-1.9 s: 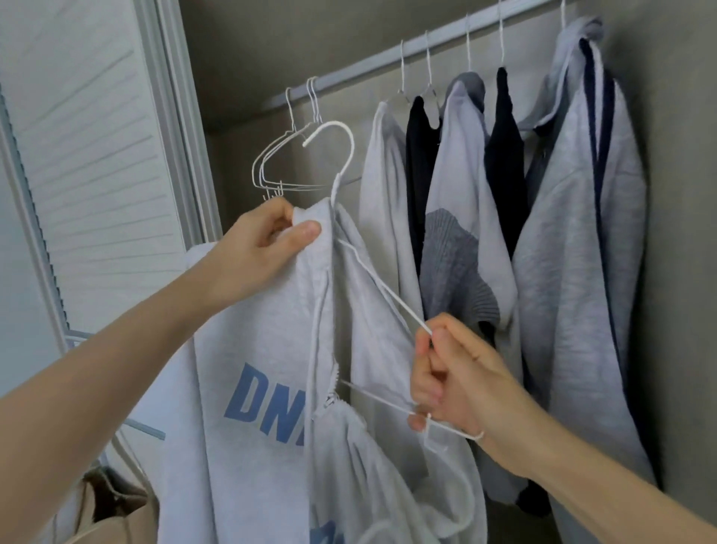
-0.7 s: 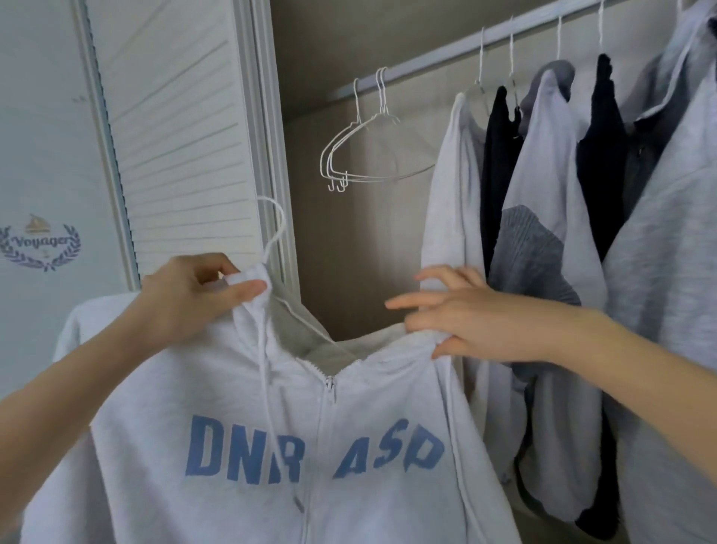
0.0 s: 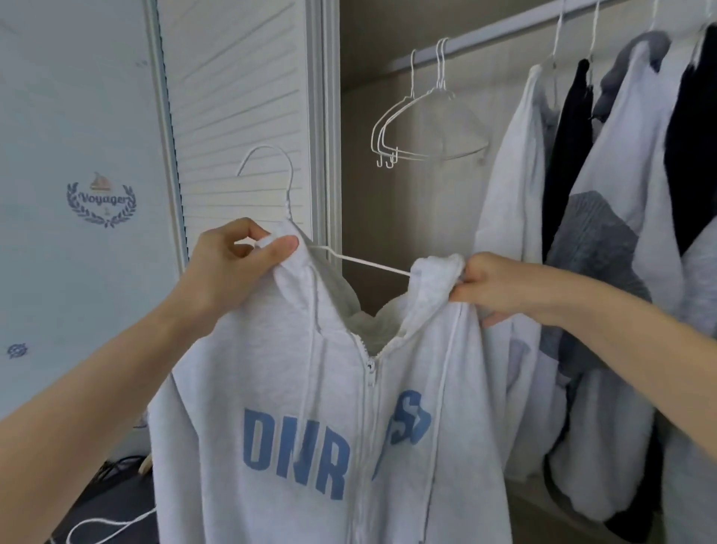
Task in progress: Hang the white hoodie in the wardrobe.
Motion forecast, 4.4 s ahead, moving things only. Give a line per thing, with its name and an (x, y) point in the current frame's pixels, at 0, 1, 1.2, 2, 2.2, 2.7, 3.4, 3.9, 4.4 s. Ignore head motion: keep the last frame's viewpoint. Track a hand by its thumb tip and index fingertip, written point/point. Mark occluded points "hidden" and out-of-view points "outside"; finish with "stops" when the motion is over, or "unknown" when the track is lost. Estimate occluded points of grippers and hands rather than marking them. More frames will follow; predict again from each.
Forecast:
white zip hoodie with blue letters: (342, 415) (352, 358) (354, 352) (444, 263) (412, 217) (448, 203) (463, 237) (439, 284) (468, 269)
white wire hanger: (308, 249) (360, 197) (389, 192) (469, 14) outside (526, 9) (514, 55) stops
left hand: (294, 232)/(269, 255) (234, 241)/(231, 252) (265, 228)/(261, 242) (417, 133)/(410, 94) (445, 245)/(411, 136) (407, 212)/(423, 213) (437, 243)/(441, 253) (420, 311)/(418, 311) (383, 369)/(386, 364)
right hand: (431, 293)/(440, 304) (485, 254)/(463, 251) (485, 240)/(466, 258) (459, 46)/(454, 46) (441, 46)/(430, 49) (494, 55)/(480, 62) (482, 125)/(493, 94) (458, 191)/(465, 169) (445, 293)/(449, 265)

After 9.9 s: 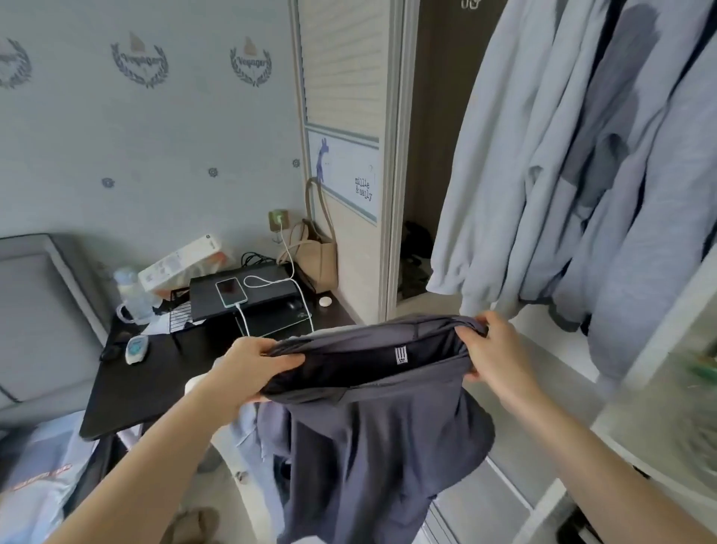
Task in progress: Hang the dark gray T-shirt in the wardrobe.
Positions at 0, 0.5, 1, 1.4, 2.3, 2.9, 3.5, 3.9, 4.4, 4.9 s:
dark gray T-shirt: (375, 432) (382, 227) (382, 158) (390, 99) (391, 98) (376, 124) (351, 186) (343, 194) (355, 182) (416, 155)
white wire hanger: hidden outside outside outside outside outside (420, 25) (421, 50) (430, 76) (441, 66)
left hand: (304, 361)/(301, 360) (317, 123)/(334, 128) (369, 53)/(374, 54) (401, 4)/(405, 6) (395, 21)/(398, 26) (380, 39)/(384, 43) (359, 82)/(358, 89) (347, 99)/(341, 108) (372, 82)/(367, 93) (434, 12)/(432, 36)
right hand: (460, 325)/(465, 328) (463, 143)/(469, 148) (427, 143)/(434, 147) outside outside outside (452, 18)/(443, 23) (534, 15)/(533, 28) (537, 62)/(531, 77) (524, 72)/(505, 97)

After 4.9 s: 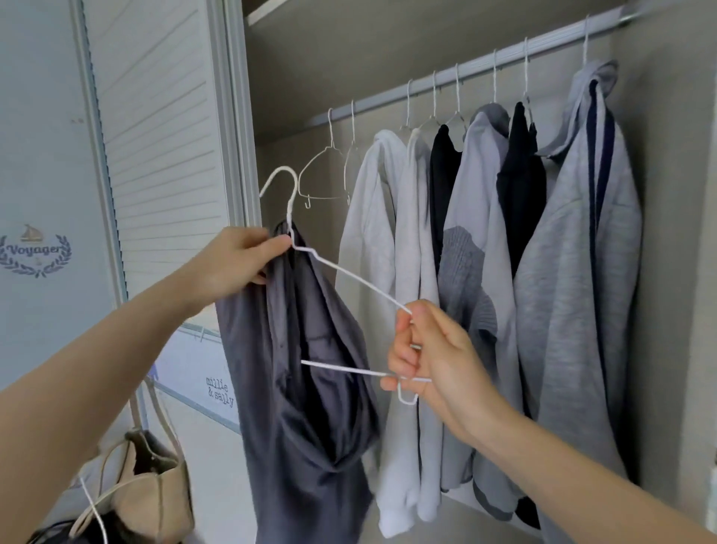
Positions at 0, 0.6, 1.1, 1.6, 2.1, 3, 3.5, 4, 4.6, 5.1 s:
dark gray T-shirt: (297, 393) (276, 412) (262, 450) (286, 461) (299, 453) (361, 334) (389, 287) (329, 265) (346, 240) (351, 251)
white wire hanger: (314, 303) (324, 299) (209, 300) (269, 329) (258, 302) (316, 196) (342, 159) (325, 117) (349, 117) (345, 128)
left hand: (287, 237)/(289, 257) (295, 238)/(283, 261) (193, 268)/(178, 292) (274, 305)/(261, 327) (241, 296)/(210, 330) (260, 238)/(259, 261) (355, 225)/(366, 232) (295, 196)/(324, 211) (323, 257)/(329, 250) (333, 277)/(332, 271)
right hand: (409, 305)/(399, 335) (319, 406)/(310, 372) (362, 417)/(380, 420) (317, 304)/(318, 288) (357, 305)/(367, 316) (408, 185)/(395, 204) (367, 135)/(366, 142) (323, 131)/(324, 142) (341, 138)/(338, 141) (337, 159)/(349, 147)

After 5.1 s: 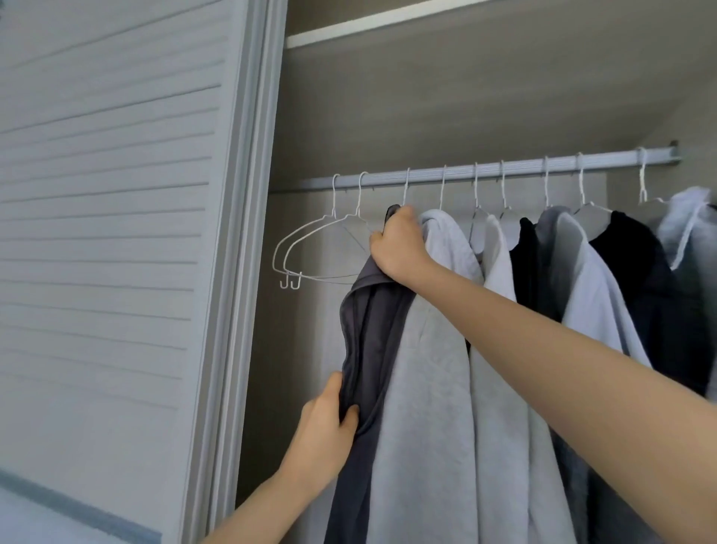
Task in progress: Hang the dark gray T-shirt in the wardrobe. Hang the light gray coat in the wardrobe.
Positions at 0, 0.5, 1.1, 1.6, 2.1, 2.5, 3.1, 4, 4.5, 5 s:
dark gray T-shirt: (370, 359) (394, 364) stops
white wire hanger: (404, 196) (421, 196) stops
left hand: (355, 406)/(360, 397) (338, 440)/(334, 413) unknown
right hand: (380, 232)/(395, 220) (392, 294)/(397, 250) unknown

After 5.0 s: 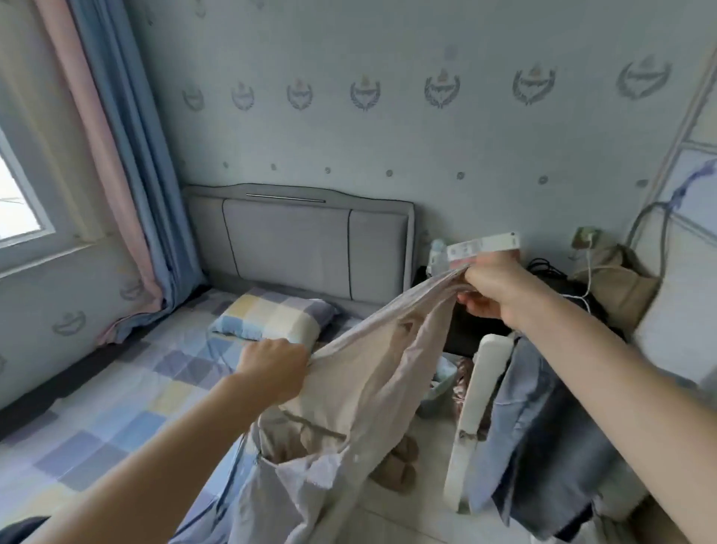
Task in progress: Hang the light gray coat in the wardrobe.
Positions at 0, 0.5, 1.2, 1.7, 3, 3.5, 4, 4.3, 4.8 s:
light gray zip coat: (342, 415) (515, 370) (681, 335) outside outside outside outside outside outside
left hand: (299, 372)/(291, 362) (509, 280)/(517, 288) outside outside outside outside outside outside outside
right hand: (470, 278)/(450, 275) (638, 263)/(642, 247) outside outside outside outside outside outside outside

